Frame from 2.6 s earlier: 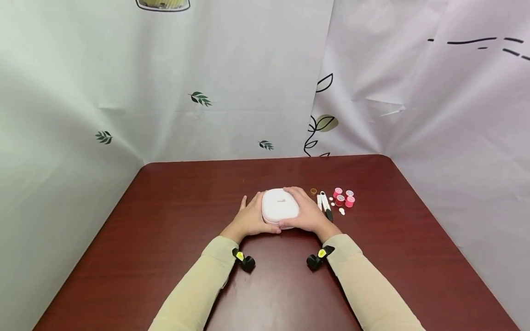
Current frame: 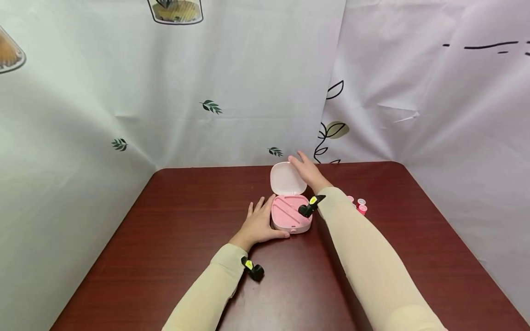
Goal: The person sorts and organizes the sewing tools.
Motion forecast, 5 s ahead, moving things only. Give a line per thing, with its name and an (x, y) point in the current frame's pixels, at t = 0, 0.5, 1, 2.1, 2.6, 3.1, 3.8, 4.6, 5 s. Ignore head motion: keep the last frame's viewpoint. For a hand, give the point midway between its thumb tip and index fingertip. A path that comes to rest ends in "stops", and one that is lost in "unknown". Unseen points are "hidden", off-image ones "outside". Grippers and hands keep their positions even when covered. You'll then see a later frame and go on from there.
pink insert tray: (291, 211) (291, 211) (291, 211) (287, 213) (295, 203) (320, 185) (344, 177) (351, 185) (355, 186)
right hand: (292, 153) (293, 153) (293, 163) (289, 213) (298, 202) (322, 182) (347, 173) (357, 184) (357, 175)

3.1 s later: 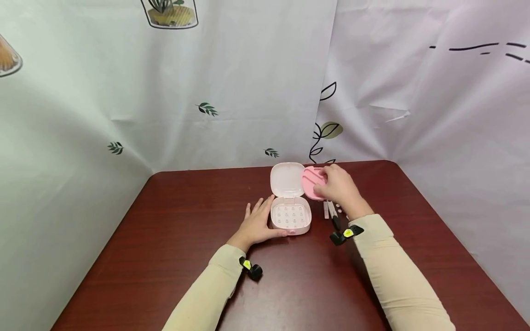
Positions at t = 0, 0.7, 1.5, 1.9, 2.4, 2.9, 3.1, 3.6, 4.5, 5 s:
pink insert tray: (315, 183) (338, 175) (346, 183) (349, 183) stops
pink thread spool: (344, 198) (344, 198) (344, 198) (344, 198) (344, 198) (343, 200) (343, 200) (327, 187) (297, 197) (287, 212)
right hand: (318, 181) (341, 172) (352, 182) (351, 174) (344, 189) (343, 198) (343, 197) (324, 185) (292, 198) (283, 209)

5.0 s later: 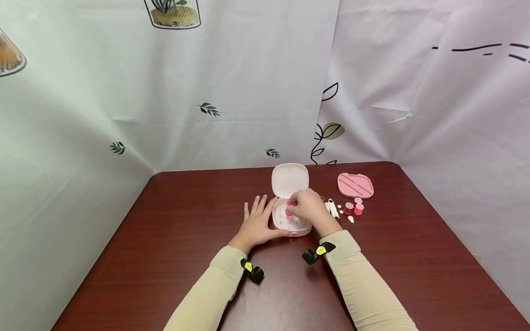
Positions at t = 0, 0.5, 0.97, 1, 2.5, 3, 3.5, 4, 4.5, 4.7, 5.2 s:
dark red thread spool: (358, 200) (358, 200) (358, 200) (358, 200) (358, 200) (357, 202) (354, 197) (335, 195) (314, 198) (309, 200) (299, 209)
right hand: (285, 209) (284, 213) (285, 214) (284, 214) (357, 195) (357, 201) (354, 195) (334, 194) (311, 196) (305, 198) (295, 208)

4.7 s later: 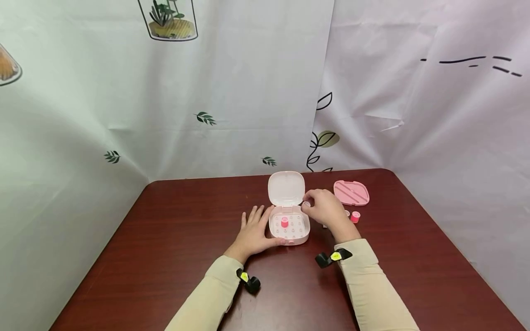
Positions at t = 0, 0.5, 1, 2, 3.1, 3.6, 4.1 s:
dark red thread spool: (306, 207) (295, 216) (293, 221) stops
right hand: (301, 205) (291, 215) (288, 220) (288, 217) (341, 205) (343, 214) (343, 209)

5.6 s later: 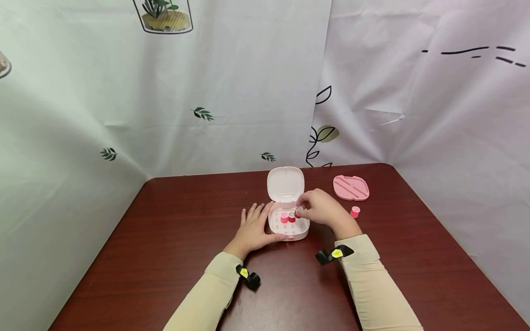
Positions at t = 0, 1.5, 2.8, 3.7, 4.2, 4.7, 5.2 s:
red thread spool: (299, 212) (285, 223) stops
pink thread spool: (355, 211) (355, 211) (355, 211) (353, 208) (334, 203) (317, 206) (301, 214)
right hand: (295, 212) (281, 225) (341, 200) (351, 208) (331, 202) (313, 205) (296, 212)

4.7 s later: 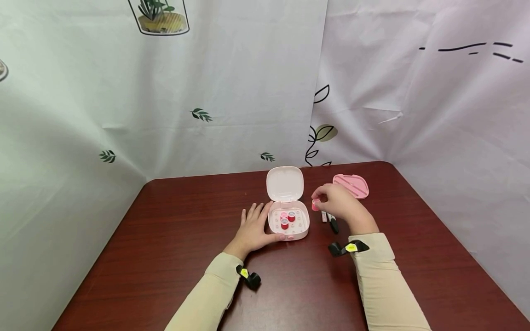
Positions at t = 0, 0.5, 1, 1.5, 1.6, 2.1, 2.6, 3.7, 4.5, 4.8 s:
pink thread spool: (316, 205) (300, 214) (294, 221) stops
right hand: (312, 204) (295, 212) (289, 221) stops

